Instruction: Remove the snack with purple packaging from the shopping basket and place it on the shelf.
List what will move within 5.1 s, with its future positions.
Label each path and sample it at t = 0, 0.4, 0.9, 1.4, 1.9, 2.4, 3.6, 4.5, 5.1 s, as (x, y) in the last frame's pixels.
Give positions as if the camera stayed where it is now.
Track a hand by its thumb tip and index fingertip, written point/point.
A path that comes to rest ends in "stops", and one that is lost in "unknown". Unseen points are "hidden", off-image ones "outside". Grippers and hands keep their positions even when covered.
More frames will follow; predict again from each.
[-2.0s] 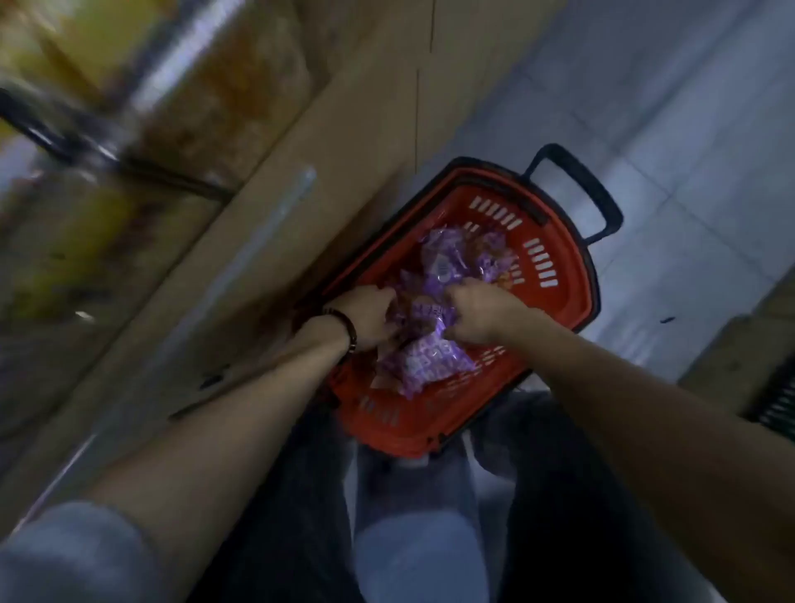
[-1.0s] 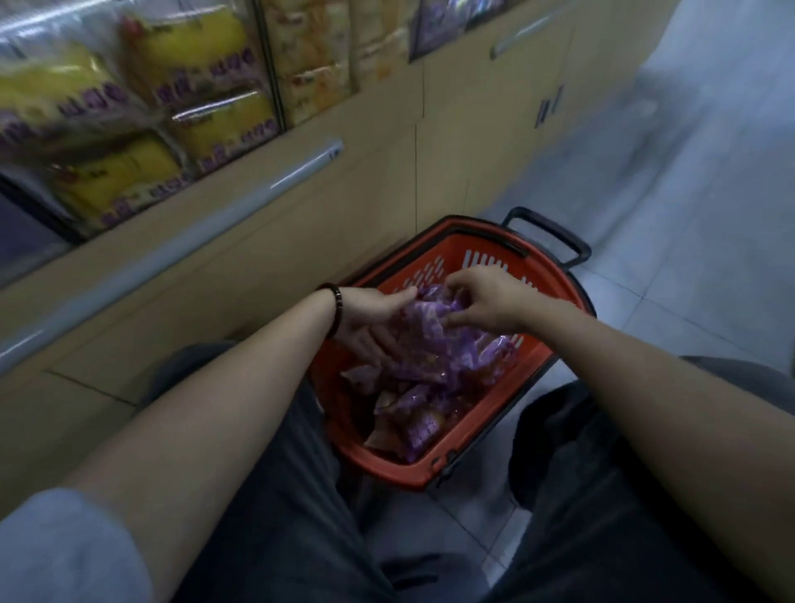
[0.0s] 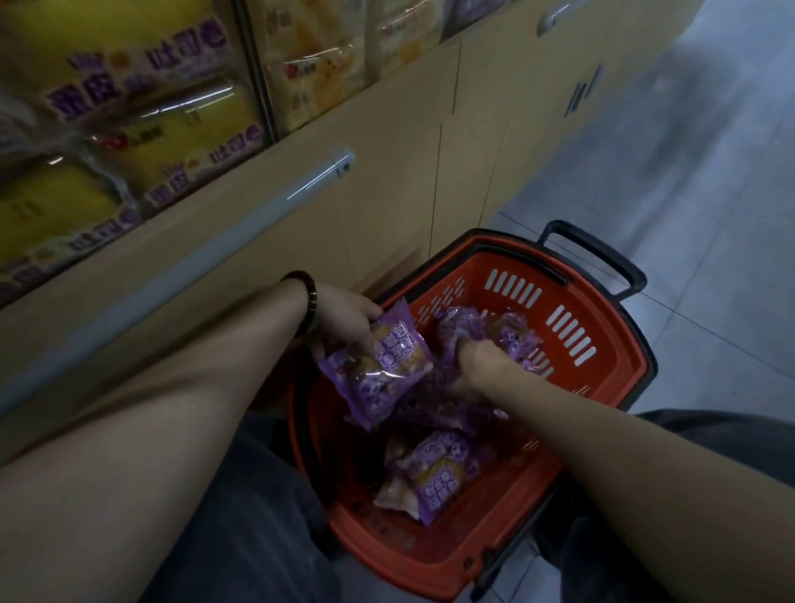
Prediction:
purple snack packet: (376, 364) (353, 361) (386, 373) (373, 262) outside outside outside outside outside
purple snack packet: (461, 336) (461, 336) (524, 311) (692, 109) outside outside outside outside outside
left hand: (373, 351)/(379, 343) (344, 350)/(357, 334) (416, 385)/(372, 340) (422, 272)/(394, 191) outside outside outside outside outside
right hand: (444, 393)/(464, 361) (457, 371)/(453, 351) (593, 298)/(572, 286) outside outside outside outside outside outside

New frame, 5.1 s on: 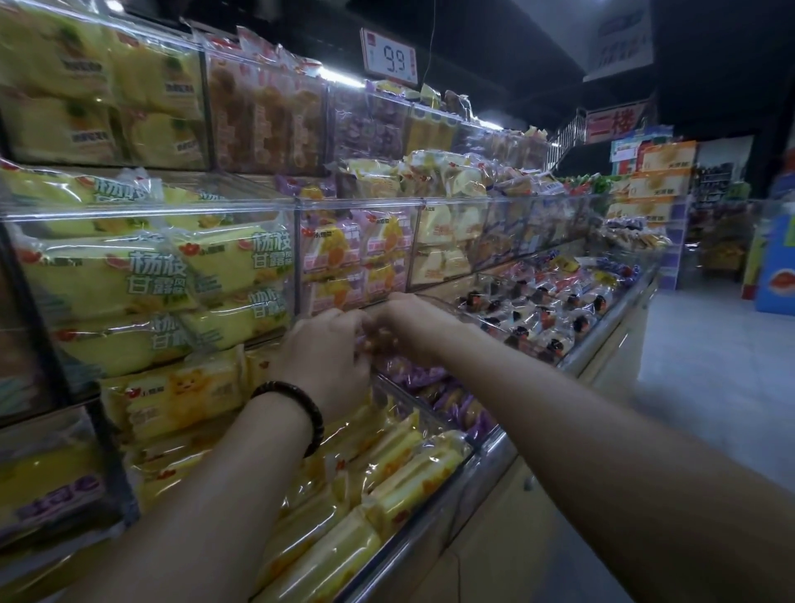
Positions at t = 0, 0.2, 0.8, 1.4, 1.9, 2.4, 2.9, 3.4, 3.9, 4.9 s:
purple snack packet: (375, 347) (378, 346) (388, 343) (411, 364) stops
left hand: (368, 349)/(375, 323) (383, 354)/(376, 367) (369, 367)/(383, 370) (420, 338)/(429, 337) outside outside outside outside outside outside
right hand: (384, 350)/(376, 345) (378, 361)/(374, 361) (414, 382)/(385, 366) (461, 350)/(457, 336) outside outside outside outside outside outside

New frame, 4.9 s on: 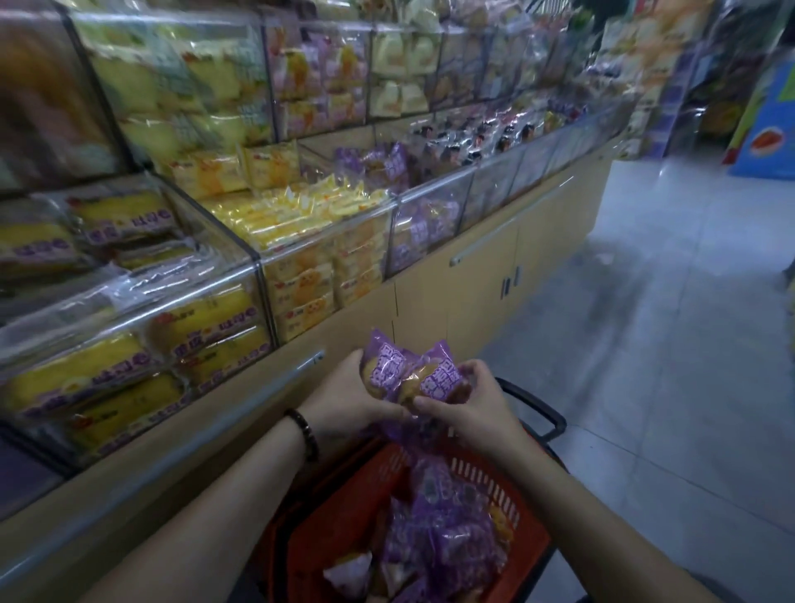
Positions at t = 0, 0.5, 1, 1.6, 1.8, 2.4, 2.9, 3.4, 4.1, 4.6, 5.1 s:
purple snack packet: (385, 370) (399, 174) (333, 95) (332, 124) (332, 123) (386, 143) (352, 164) (367, 168) stops
purple snack packet: (431, 385) (443, 231) (398, 129) (388, 172) (395, 168) stops
purple snack packet: hidden hidden hidden hidden hidden hidden hidden hidden (452, 557) (452, 557) (439, 540)
left hand: (408, 424)/(391, 367) (433, 208)/(413, 180) (348, 109)/(321, 95) (336, 125)/(314, 108) (338, 124)/(318, 108) (320, 89)/(301, 87) (320, 95)/(310, 103) (352, 147)/(355, 140) (397, 413)/(397, 395) (394, 510)/(395, 493) (386, 522)/(383, 512)
right hand: (409, 403)/(445, 371) (445, 230)/(439, 199) (411, 121)/(413, 107) (404, 166)/(394, 161) (380, 118)/(369, 96) (395, 124)/(383, 115) (371, 176)/(352, 176) (386, 151)/(380, 140) (391, 357)/(398, 347) (453, 521)/(459, 502) (452, 548)/(447, 528)

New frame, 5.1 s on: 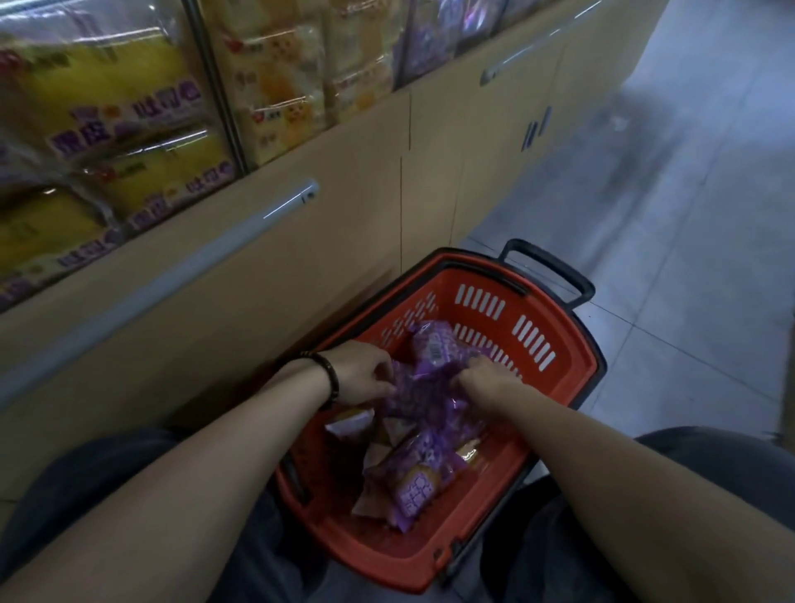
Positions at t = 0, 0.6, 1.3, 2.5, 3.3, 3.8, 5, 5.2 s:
purple snack packet: (450, 400) (409, 349) (364, 335) (396, 312) (376, 249) outside outside outside
purple snack packet: (434, 346) (433, 345) (433, 344) (435, 343) (457, 255) outside outside outside
left hand: (395, 384)/(389, 374) (401, 326)/(399, 337) (365, 335)/(348, 322) (433, 319)/(418, 304) (416, 284)/(381, 249) (473, 16)/outside outside outside
right hand: (457, 406)/(452, 387) (440, 344)/(414, 343) (441, 361)/(453, 360) (425, 285)/(424, 279) (440, 267)/(458, 196) outside outside outside

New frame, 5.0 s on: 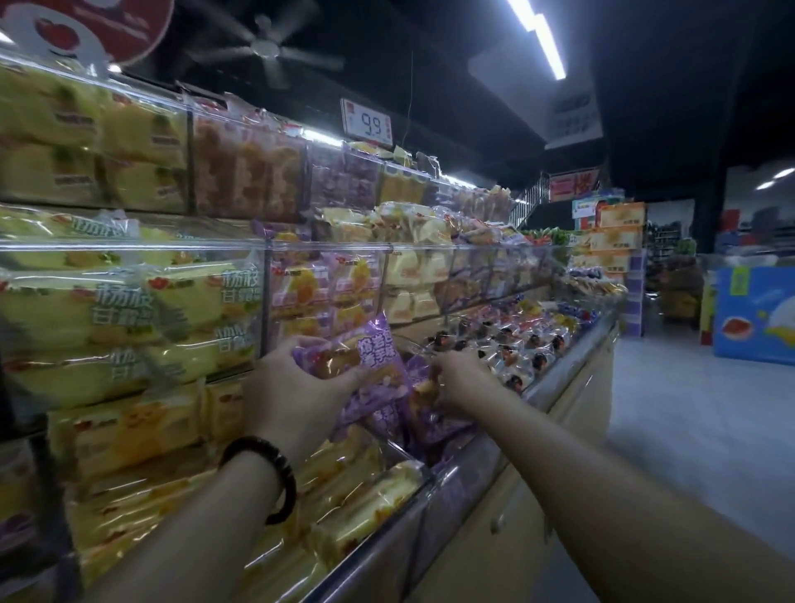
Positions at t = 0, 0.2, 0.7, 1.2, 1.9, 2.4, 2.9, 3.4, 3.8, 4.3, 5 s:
purple snack packet: (360, 364) (364, 364) (394, 400) (420, 408) stops
purple snack packet: (429, 400) (431, 433) (431, 433) hidden hidden hidden hidden hidden hidden hidden hidden
left hand: (371, 367)/(334, 350) (390, 364)/(345, 347) (349, 334)/(343, 346) (392, 359)/(386, 353) outside outside outside outside outside outside outside
right hand: (439, 396)/(440, 377) (402, 372)/(387, 303) (423, 432)/(408, 404) (504, 416)/(512, 407) outside outside outside outside outside outside outside

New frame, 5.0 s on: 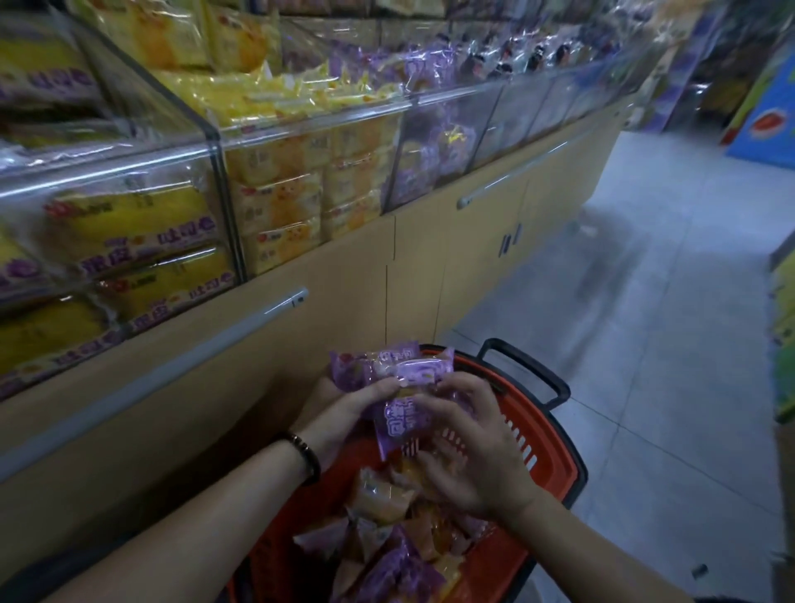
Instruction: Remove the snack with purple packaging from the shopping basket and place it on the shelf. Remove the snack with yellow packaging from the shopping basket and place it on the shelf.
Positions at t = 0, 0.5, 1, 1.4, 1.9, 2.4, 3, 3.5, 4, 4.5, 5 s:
purple snack packet: (366, 369) (368, 344) (380, 345) (450, 249) outside (422, 61) (414, 92) (420, 83) (397, 78) (397, 78) hidden
purple snack packet: (414, 398) (425, 374) (462, 334) (552, 249) outside outside (444, 71) (443, 74) (443, 74) (443, 74) hidden
left hand: (408, 386)/(404, 378) (400, 375)/(399, 361) (401, 352)/(404, 348) (477, 246)/(467, 226) outside (400, 44)/(412, 5) (392, 62)/(407, 41) (411, 49)/(416, 46) (474, 41)/(468, 5) (392, 362)/(384, 347) (371, 456)/(364, 461)
right hand: (420, 445)/(423, 390) (444, 387)/(439, 372) (487, 316)/(488, 295) (554, 260)/(564, 202) outside outside (475, 77)/(453, 78) (486, 37)/outside (520, 62)/(515, 47) (416, 330)/(417, 324) (388, 509)/(410, 494)

